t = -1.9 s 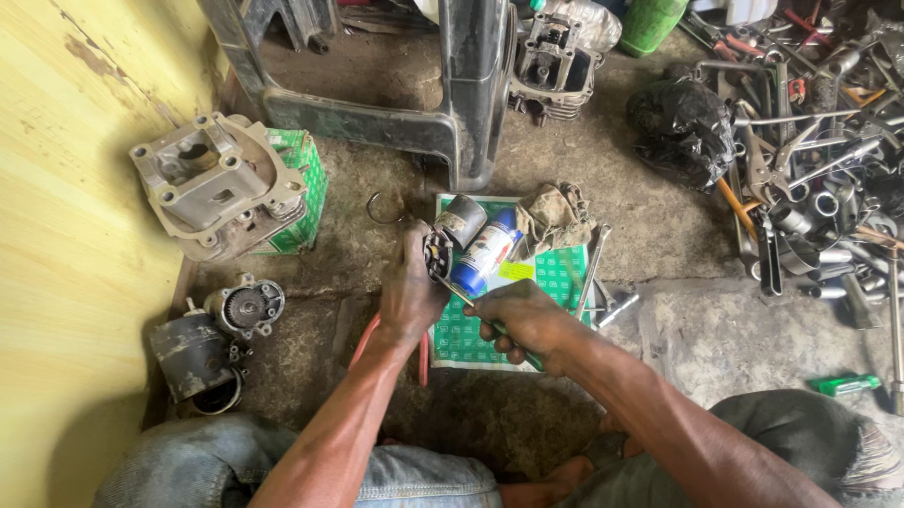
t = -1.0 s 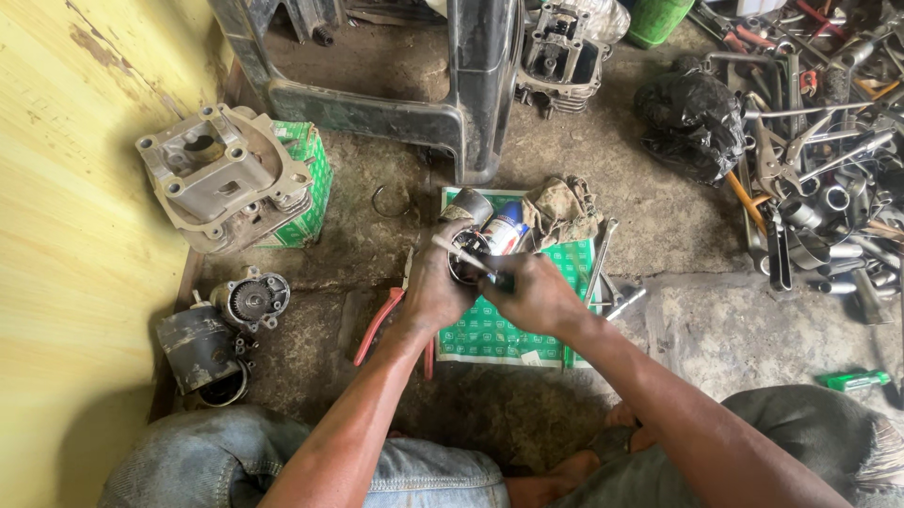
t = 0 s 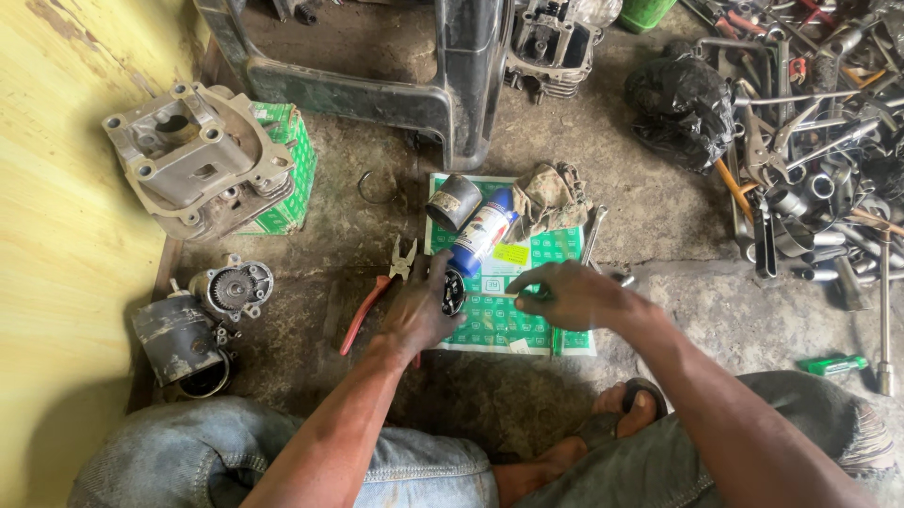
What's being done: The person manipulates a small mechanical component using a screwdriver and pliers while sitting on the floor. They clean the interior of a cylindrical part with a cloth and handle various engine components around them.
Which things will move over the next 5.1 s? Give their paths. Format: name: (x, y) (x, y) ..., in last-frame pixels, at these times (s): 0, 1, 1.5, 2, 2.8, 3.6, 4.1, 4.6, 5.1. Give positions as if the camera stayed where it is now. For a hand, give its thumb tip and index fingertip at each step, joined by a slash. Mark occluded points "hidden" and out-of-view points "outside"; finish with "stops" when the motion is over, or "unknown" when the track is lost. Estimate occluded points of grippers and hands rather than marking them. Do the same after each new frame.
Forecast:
large green-handled screwdriver: (520, 295) (511, 306) (506, 306) (502, 313) (499, 312) (495, 316) (499, 313) (501, 307) (500, 304)
left hand: (459, 317)/(442, 251) (443, 329)/(442, 266) (434, 325)/(442, 266) (433, 324)/(447, 264) (441, 319)/(445, 274) (440, 320)/(453, 266) (440, 319)/(451, 273) (447, 309)/(452, 278) (434, 317)/(446, 274)
right hand: (515, 305)/(506, 294) (503, 312)/(497, 304) (498, 313)/(495, 308) (494, 305)/(490, 319) (493, 325)/(486, 308) (488, 312)/(488, 321) (508, 323)/(498, 314) (511, 313)/(487, 302) (523, 309)/(478, 297)

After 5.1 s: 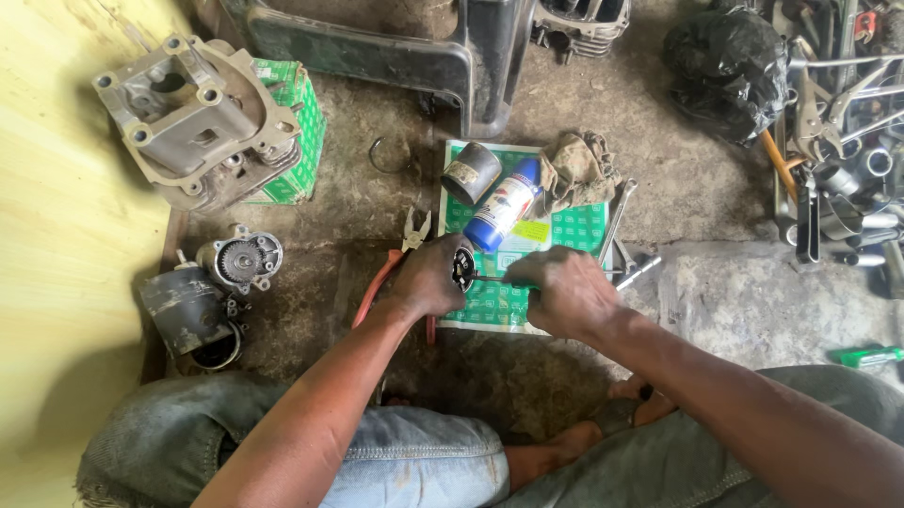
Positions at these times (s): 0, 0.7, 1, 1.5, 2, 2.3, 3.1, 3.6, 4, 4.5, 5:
round black motor end cap with brush holder: (462, 268) (463, 268) (463, 268) (462, 269) (464, 268) (463, 268) (462, 267) (471, 260) (475, 265) (455, 250) (460, 262)
large green-handled screwdriver: (520, 282) (522, 281) (523, 278) (524, 281) (525, 278) (527, 274) (525, 267) (548, 223) (526, 218) (538, 229) (541, 264)
left hand: (450, 294)/(462, 250) (458, 289)/(466, 243) (453, 295)/(465, 242) (458, 291)/(464, 239) (455, 296)/(464, 243) (453, 296)/(463, 245) (455, 295)/(462, 245) (479, 290)/(474, 237) (471, 293)/(470, 240) (462, 281)/(441, 222) (474, 283)/(446, 232)
right hand: (544, 288)/(497, 275) (523, 290)/(504, 258) (532, 295)/(503, 259) (535, 291)/(510, 278) (531, 279)/(525, 258) (529, 275)/(514, 255) (525, 275)/(517, 258) (516, 259)/(540, 235) (507, 264)/(524, 255) (520, 245)/(539, 239) (534, 265)/(559, 258)

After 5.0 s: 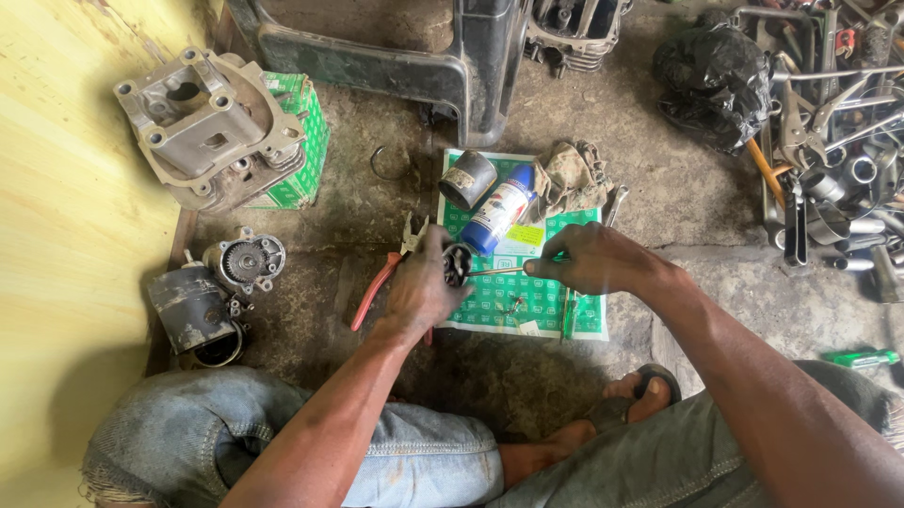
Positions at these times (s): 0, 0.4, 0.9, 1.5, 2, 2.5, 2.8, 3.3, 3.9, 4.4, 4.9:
large green-handled screwdriver: (534, 267) (531, 271) (529, 273) (528, 277) (526, 281) (522, 257) (486, 283) (527, 268) (530, 290) (528, 296) (524, 305)
left hand: (470, 286)/(444, 237) (449, 305)/(462, 243) (458, 301)/(450, 237) (459, 302)/(448, 243) (462, 300)/(450, 245) (467, 302)/(445, 239) (467, 299)/(442, 238) (468, 307)/(447, 240) (469, 308)/(445, 239) (467, 310)/(451, 242) (466, 309)/(456, 247)
right hand: (526, 267)/(551, 263) (522, 272)/(546, 264) (518, 274)/(540, 272) (518, 278)/(532, 277) (516, 288)/(522, 285) (509, 286)/(516, 261) (480, 301)/(486, 289) (518, 269)/(517, 268) (522, 287)/(517, 285) (522, 285)/(521, 290) (516, 299)/(517, 313)

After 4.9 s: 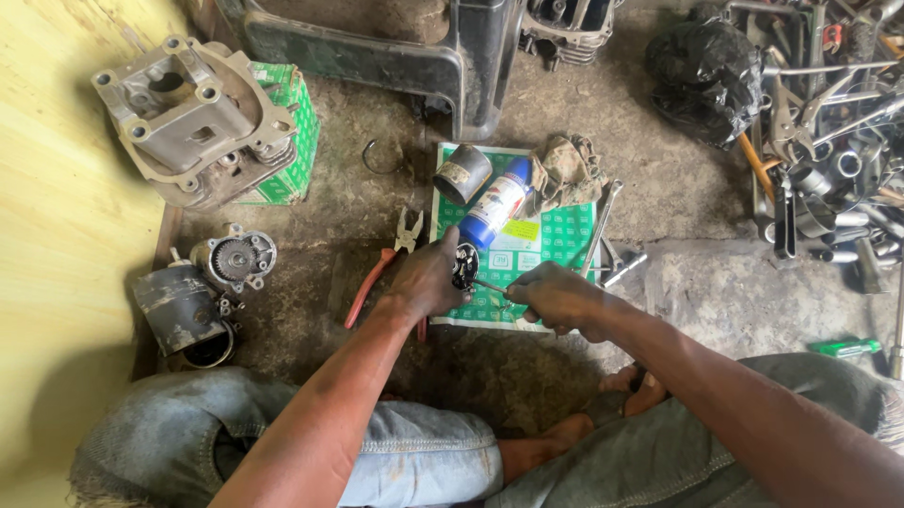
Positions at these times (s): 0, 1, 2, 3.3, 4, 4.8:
round black motor end cap with brush holder: (465, 267) (459, 262) (464, 265) (462, 267) (458, 257) (431, 246)
left hand: (461, 302)/(451, 239) (462, 297)/(456, 237) (463, 288)/(460, 240) (452, 297)/(460, 243) (460, 283)/(460, 242) (447, 282)/(431, 230)
right hand: (512, 292)/(512, 305) (505, 288)/(503, 296) (516, 294)/(514, 285) (509, 288)/(506, 302) (519, 301)/(514, 298) (617, 249)/(644, 252)

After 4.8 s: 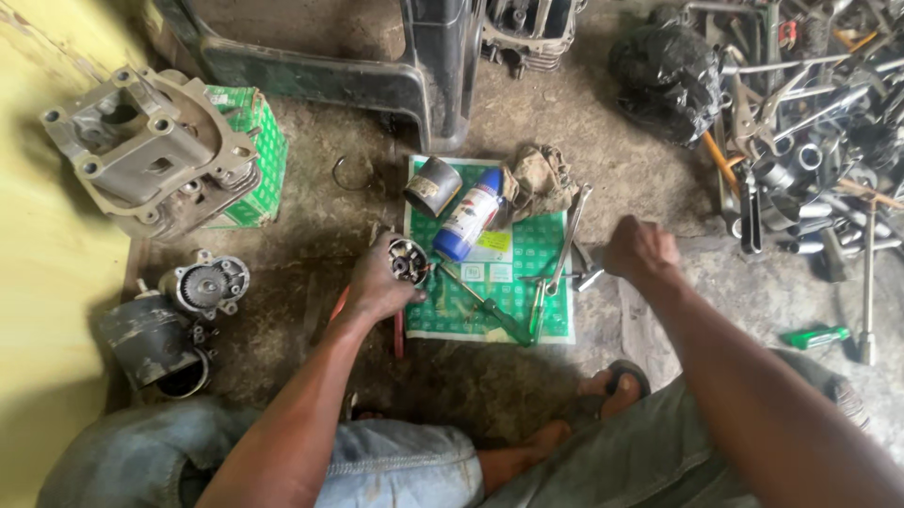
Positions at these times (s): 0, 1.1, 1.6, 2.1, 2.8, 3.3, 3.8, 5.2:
round black motor end cap with brush holder: (408, 261) (414, 261) (418, 258) (428, 270) (424, 263) stops
large green-handled screwdriver: (490, 306) (490, 306) (490, 306) (484, 311) (503, 278) (500, 277) (496, 273) (493, 273)
long steel socket bar: (569, 237) (594, 213) hidden hidden hidden hidden hidden hidden
three-way steel socket wrench: (593, 274) (585, 232) hidden hidden hidden hidden hidden hidden
left hand: (426, 296)/(407, 245) (430, 297)/(411, 245) (431, 294)/(416, 242) (422, 301)/(430, 248) (436, 296)/(421, 233) stops
right hand: (590, 252)/(618, 253) (583, 220)/(587, 220) (658, 230)/(673, 239) (483, 331)/(490, 303) (495, 280)/(503, 272) (490, 279)/(497, 273) (499, 281)/(489, 266) (497, 274)/(491, 256)

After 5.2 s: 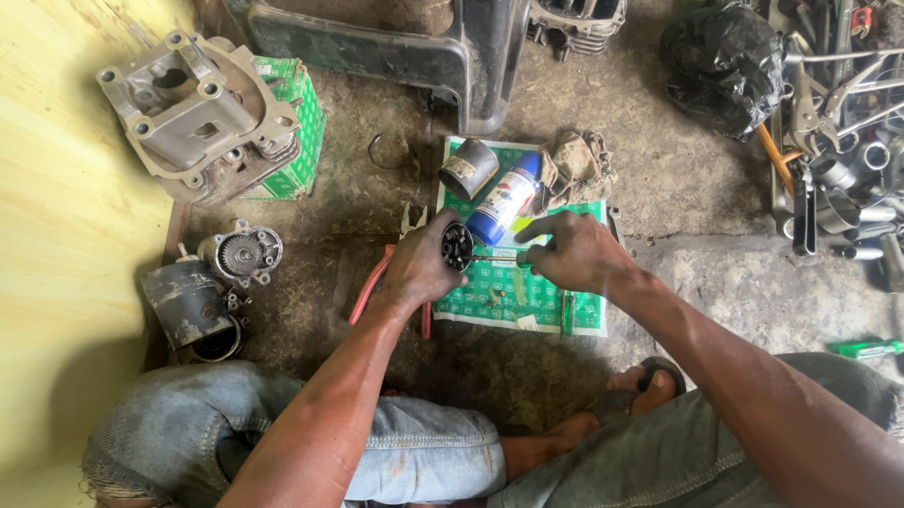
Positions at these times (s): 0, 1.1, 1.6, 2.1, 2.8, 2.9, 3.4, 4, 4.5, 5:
round black motor end cap with brush holder: (456, 246) (455, 242) (454, 239) (458, 243) (451, 233) (449, 231) (479, 242) (459, 229) (449, 223) (457, 245)
large green-handled screwdriver: (528, 258) (525, 248) (525, 251) (525, 258) (541, 229) (543, 216) (527, 228) (534, 237) (550, 240) (517, 303)
left hand: (465, 282)/(457, 216) (458, 281)/(453, 213) (454, 277)/(448, 213) (455, 277)/(456, 219) (466, 271)/(452, 214) (470, 267)/(450, 209) (496, 284)/(483, 219) (482, 270)/(463, 204) (484, 244)/(453, 217) (466, 220)/(464, 220)
right hand: (532, 260)/(526, 242) (522, 264)/(506, 238) (526, 254)/(515, 244) (516, 261)/(505, 232) (529, 243)/(522, 231) (525, 243)/(533, 208) (504, 263)/(512, 245) (520, 268)/(522, 258) (537, 261)/(551, 262) (504, 253)/(510, 268)

